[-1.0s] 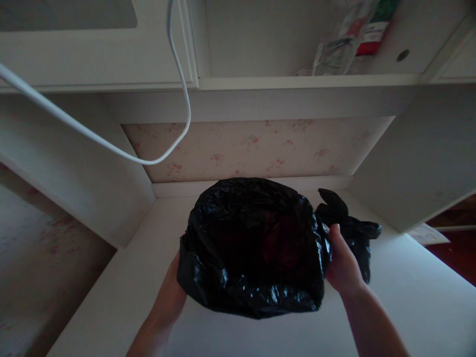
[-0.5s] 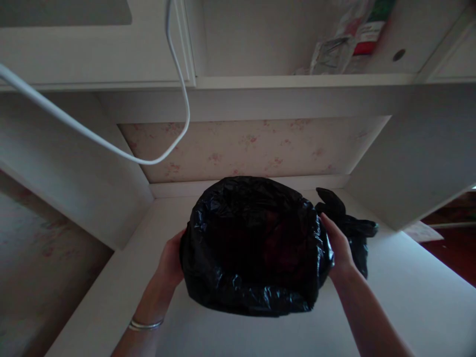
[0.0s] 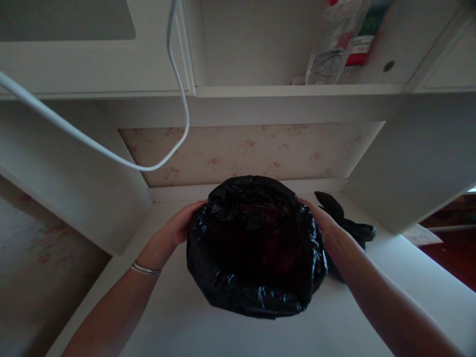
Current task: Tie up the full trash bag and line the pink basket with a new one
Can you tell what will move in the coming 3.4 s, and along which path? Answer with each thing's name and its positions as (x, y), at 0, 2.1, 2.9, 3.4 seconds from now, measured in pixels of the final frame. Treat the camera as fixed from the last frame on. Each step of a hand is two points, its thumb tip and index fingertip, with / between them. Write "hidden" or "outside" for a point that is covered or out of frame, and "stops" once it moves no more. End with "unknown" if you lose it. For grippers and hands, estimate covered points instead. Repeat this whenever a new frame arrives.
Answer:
empty black trash bag: (256, 248) (255, 241) (268, 248) (247, 247)
left hand: (212, 204)/(218, 206) (192, 218)/(195, 215) (211, 266)/(210, 260) (200, 252)/(202, 248)
right hand: (284, 197)/(277, 194) (313, 209)/(308, 198) (345, 260)/(338, 237) (304, 255)/(281, 244)

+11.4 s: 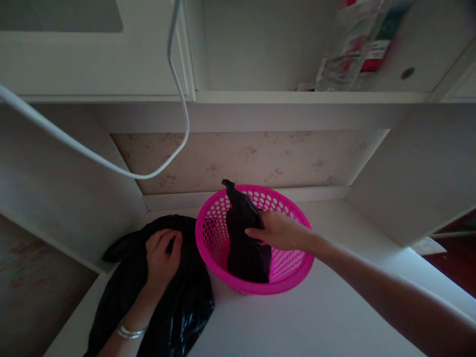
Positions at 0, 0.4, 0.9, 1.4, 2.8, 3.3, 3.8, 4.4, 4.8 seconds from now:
black bag filled with trash: (247, 243) (248, 245) (249, 241) (248, 241) (247, 245) (242, 252) (249, 249) (259, 278) (264, 263)
left hand: (178, 235)/(180, 235) (243, 239)/(244, 228) (227, 229)/(230, 236) (239, 235)/(237, 234) (224, 281)/(234, 235) (154, 246)/(168, 257) (220, 338)/(243, 313) (183, 345)/outside (199, 313)/(217, 326)
right hand: (248, 231)/(252, 233) (251, 229)/(251, 233) (266, 219)/(262, 223) (263, 214)/(258, 217) (271, 219)/(265, 188) (343, 214)/(322, 215) (336, 299)/(326, 288) (334, 296)/(321, 307) (308, 283)/(303, 290)

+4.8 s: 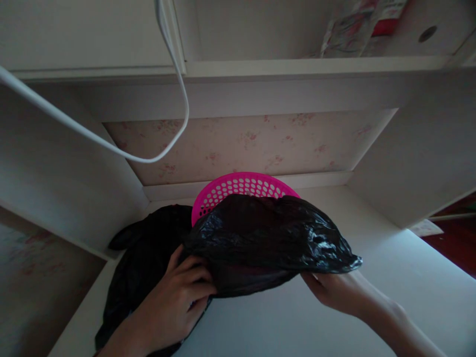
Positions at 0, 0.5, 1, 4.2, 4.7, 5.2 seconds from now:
black bag filled with trash: (264, 246) (259, 237) (253, 230) (248, 233) stops
left hand: (202, 293)/(220, 304) (199, 238)/(192, 225) (193, 215)/(194, 217) unknown
right hand: (307, 263)/(303, 270) (313, 215)/(310, 214) (293, 184)/(298, 189) (277, 263)/(265, 253) stops

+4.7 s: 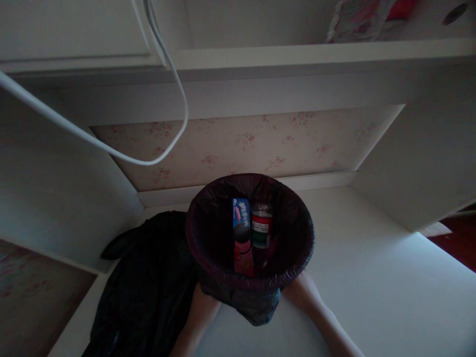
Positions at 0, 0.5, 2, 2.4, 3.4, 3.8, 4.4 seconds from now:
black bag filled with trash: (250, 241) (250, 241) (251, 253) (256, 250) (257, 234) (254, 232) (259, 229)

